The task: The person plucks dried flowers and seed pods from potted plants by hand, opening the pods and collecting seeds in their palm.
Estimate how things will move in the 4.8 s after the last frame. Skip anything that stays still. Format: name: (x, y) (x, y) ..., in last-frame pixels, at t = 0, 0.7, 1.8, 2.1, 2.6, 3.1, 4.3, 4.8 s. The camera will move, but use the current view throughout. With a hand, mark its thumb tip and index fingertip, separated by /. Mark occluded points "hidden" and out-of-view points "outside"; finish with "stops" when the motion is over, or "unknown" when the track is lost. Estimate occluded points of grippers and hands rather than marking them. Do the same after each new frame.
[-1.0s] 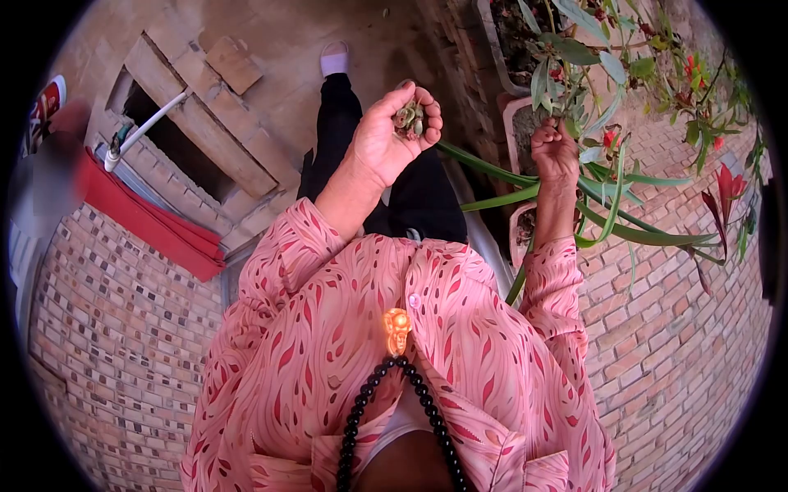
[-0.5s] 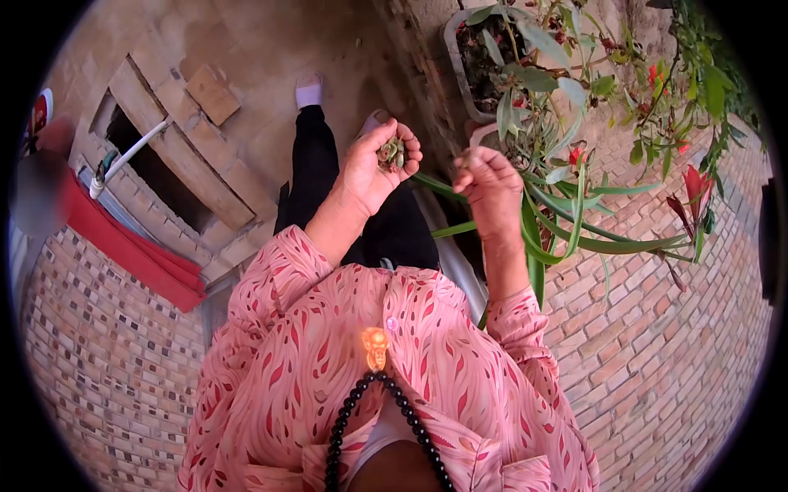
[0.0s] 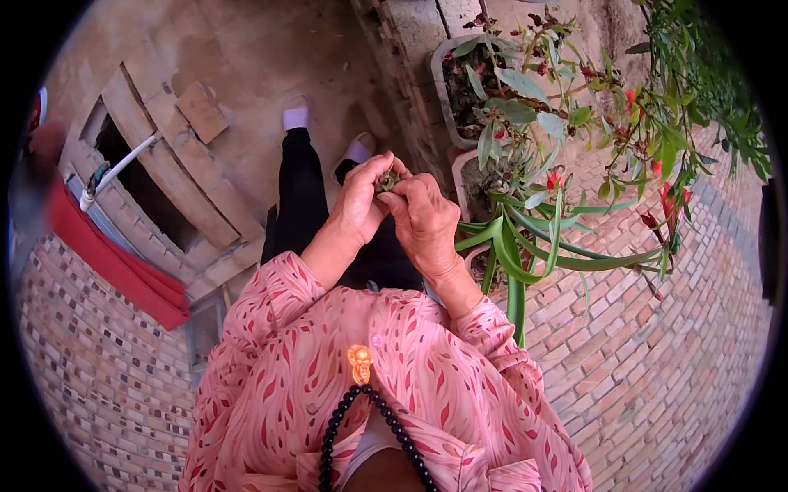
bunch of green seed pods: (387, 181) (379, 176) (361, 154) (343, 156) (365, 189) (374, 228) (363, 221) (366, 217)
left hand: (387, 156)/(396, 167) (383, 144)/(391, 163) (373, 121)/(373, 140) (359, 118)/(357, 139) (377, 152)/(378, 173) (381, 192)/(384, 211) (369, 185)/(374, 202) (370, 181)/(376, 199)
right hand: (393, 195)/(401, 193) (399, 190)/(396, 178) (373, 174)/(380, 158) (393, 189)/(401, 180) (541, 217)/(541, 212) (635, 163)/(635, 156) (610, 139)/(610, 141) (618, 150)/(621, 145)

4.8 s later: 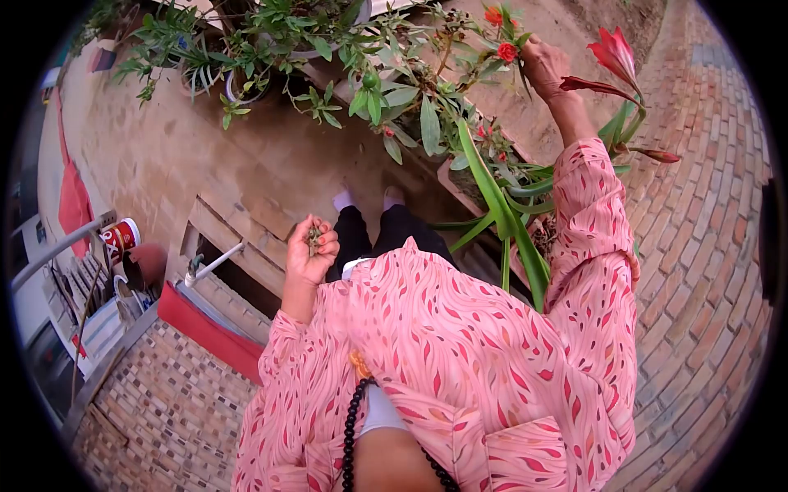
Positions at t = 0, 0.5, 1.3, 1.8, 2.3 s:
bunch of green seed pods: (314, 239) (324, 227) (243, 252) (151, 283) (97, 217)
left hand: (308, 215)/(313, 225) (319, 201)/(326, 212) (224, 229)/(231, 228) (139, 267)/(139, 269) (91, 209)/(91, 208)
right hand: (525, 52)/(524, 45) (532, 6)/outside (224, 259)/(211, 257) (124, 297)/(119, 294) (76, 227)/(73, 219)

